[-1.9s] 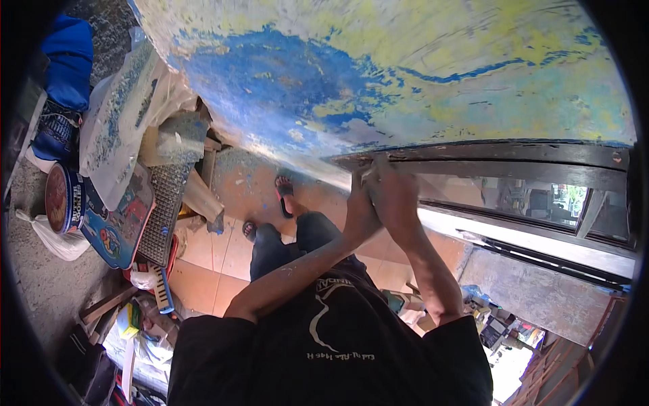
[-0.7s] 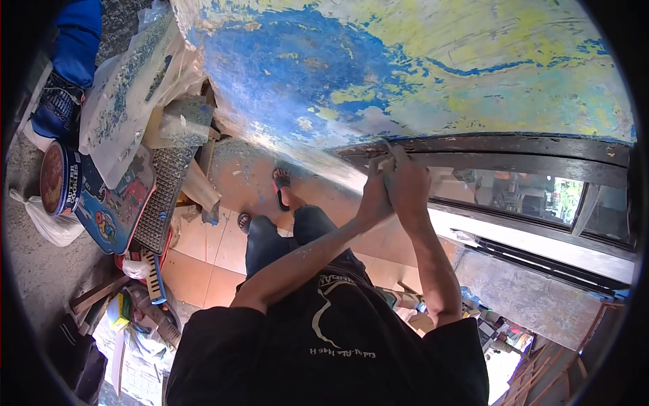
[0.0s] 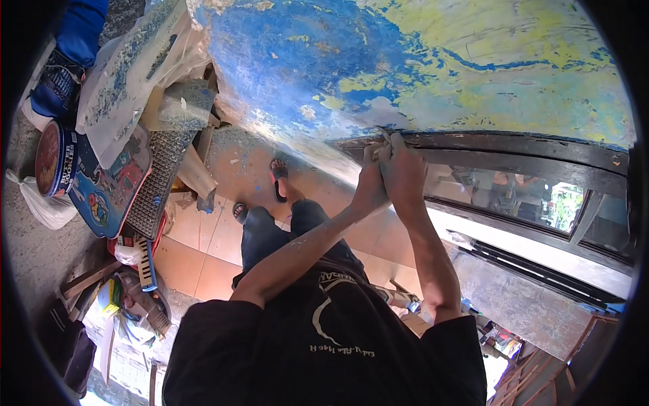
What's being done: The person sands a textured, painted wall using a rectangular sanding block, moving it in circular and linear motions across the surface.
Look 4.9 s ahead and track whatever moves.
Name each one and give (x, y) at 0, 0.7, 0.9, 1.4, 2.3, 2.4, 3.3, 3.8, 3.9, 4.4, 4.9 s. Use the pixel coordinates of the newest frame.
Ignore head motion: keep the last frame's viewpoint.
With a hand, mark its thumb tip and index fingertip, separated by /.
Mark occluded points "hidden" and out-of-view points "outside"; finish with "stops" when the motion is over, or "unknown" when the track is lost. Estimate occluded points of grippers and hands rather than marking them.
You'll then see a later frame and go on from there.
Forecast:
flat rectangular sanding block: (383, 144) (380, 148) (384, 150) (378, 149) (376, 158) (381, 151) (370, 152) (364, 154) (357, 144) (355, 150) (360, 150)
left hand: (396, 171)/(388, 153) (394, 178)/(389, 157) (399, 184)/(392, 156) (391, 179)/(386, 159) (387, 183)/(383, 163) (390, 180)/(386, 160) (381, 177)/(374, 153) (375, 173)/(369, 150) (375, 171)/(368, 147) (376, 174)/(367, 150) (376, 179)/(368, 155)
right hand: (382, 154)/(387, 145) (380, 152)/(385, 146) (383, 157)/(387, 150) (375, 152)/(381, 145) (377, 157)/(381, 153) (380, 154)/(384, 151) (367, 155)/(371, 146) (362, 150)/(366, 144) (363, 148)/(367, 141) (361, 153)/(364, 146) (364, 155)/(368, 150)

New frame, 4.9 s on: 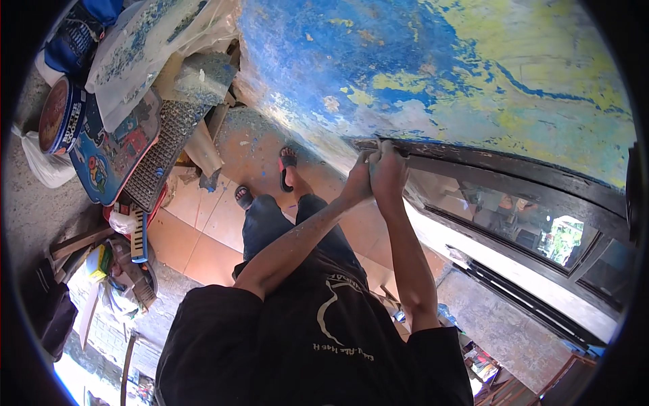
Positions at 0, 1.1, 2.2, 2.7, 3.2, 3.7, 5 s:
flat rectangular sanding block: (376, 148) (352, 154) (395, 121) (385, 124) (397, 128) (383, 119) (412, 137)
left hand: (389, 181)/(384, 155) (348, 177)/(350, 143) (389, 140)/(410, 126) (373, 136)/(394, 125) (378, 141)/(405, 126) (367, 134)/(388, 121) (395, 151)/(414, 135)
right hand: (380, 155)/(385, 150) (362, 150)/(363, 149) (409, 142)/(400, 128) (399, 134)/(393, 124) (404, 138)/(398, 131) (399, 127)/(385, 120) (413, 150)/(403, 147)

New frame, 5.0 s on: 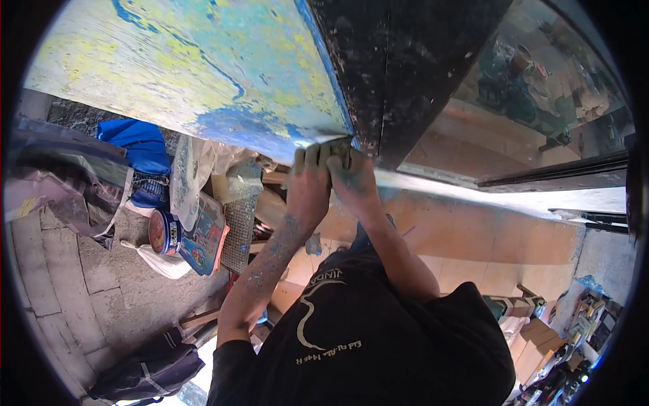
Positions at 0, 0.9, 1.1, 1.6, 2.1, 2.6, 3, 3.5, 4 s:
flat rectangular sanding block: (330, 149) (325, 151) (323, 157) (332, 160) (333, 163) (330, 158) (329, 166) stops

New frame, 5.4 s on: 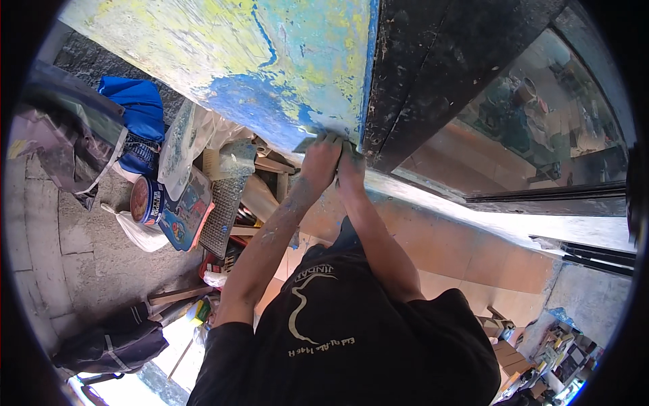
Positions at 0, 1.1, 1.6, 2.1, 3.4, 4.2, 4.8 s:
flat rectangular sanding block: (322, 145) (319, 152) (318, 150) (322, 159) (317, 205) (364, 166) (368, 152)
left hand: (335, 153)/(339, 142) (336, 155)/(335, 141) (337, 154)/(335, 142) (344, 161)/(342, 152) (310, 195)/(310, 192) (372, 183)/(349, 159) (376, 156)/(359, 135)
right hand: (346, 141)/(337, 139) (340, 151)/(333, 152) (340, 153)/(336, 153) (348, 157)/(341, 161) (342, 200)/(347, 193) (361, 177)/(366, 168) (366, 158)/(363, 135)

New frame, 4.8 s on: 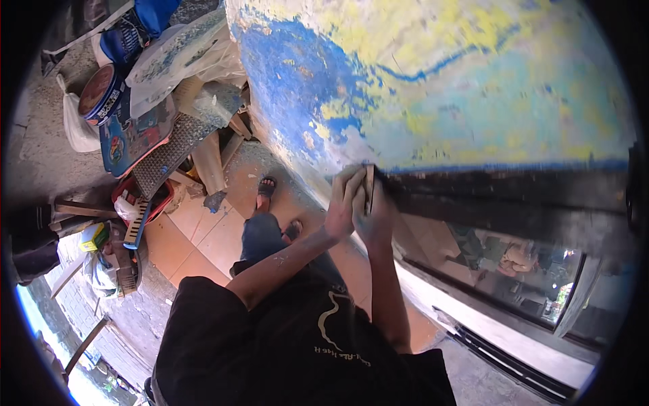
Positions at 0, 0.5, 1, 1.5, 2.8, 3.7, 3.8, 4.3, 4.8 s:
flat rectangular sanding block: (365, 185) (363, 181) (364, 183) (365, 181) (397, 190) (381, 160) (373, 154) (376, 164) (373, 163)
left hand: (368, 192)/(367, 166) (366, 193)/(363, 164) (369, 196)/(364, 167) (365, 194)/(364, 167) (394, 198)/(389, 169) (383, 176)/(375, 149) (376, 169)/(367, 142) (377, 182)/(373, 150) (367, 175)/(360, 138)
right hand: (360, 189)/(371, 167) (359, 186)/(366, 170) (358, 190)/(366, 171) (361, 193)/(368, 181) (386, 197)/(393, 198) (377, 173)/(384, 171) (367, 165)/(375, 161) (370, 174)/(375, 175) (365, 165)/(369, 163)

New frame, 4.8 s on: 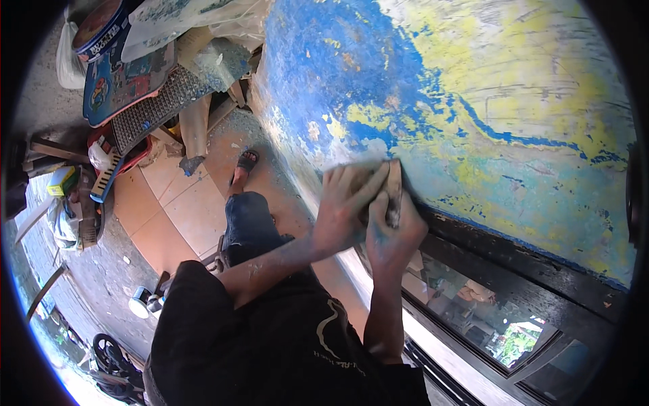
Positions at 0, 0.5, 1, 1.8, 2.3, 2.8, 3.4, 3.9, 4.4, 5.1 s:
flat rectangular sanding block: (389, 187) (385, 186) (383, 181) (386, 185) (394, 183) (387, 180) (276, 135) (307, 81) (302, 85) (237, 144)
left hand: (377, 196)/(385, 157) (373, 198)/(383, 156) (373, 198)/(383, 154) (371, 198)/(385, 161) (376, 195)/(391, 156) (373, 189)/(386, 150) (288, 137)/(297, 117) (288, 93)/(282, 71) (286, 89)/(288, 66) (222, 131)/(221, 114)
right hand: (381, 187)/(384, 185) (377, 184)/(379, 181) (375, 178)/(381, 177) (378, 182)/(383, 175) (382, 180)/(390, 162) (382, 180)/(386, 170) (311, 209)/(323, 187) (326, 220)/(328, 206) (312, 218)/(316, 207) (274, 200)/(282, 174)

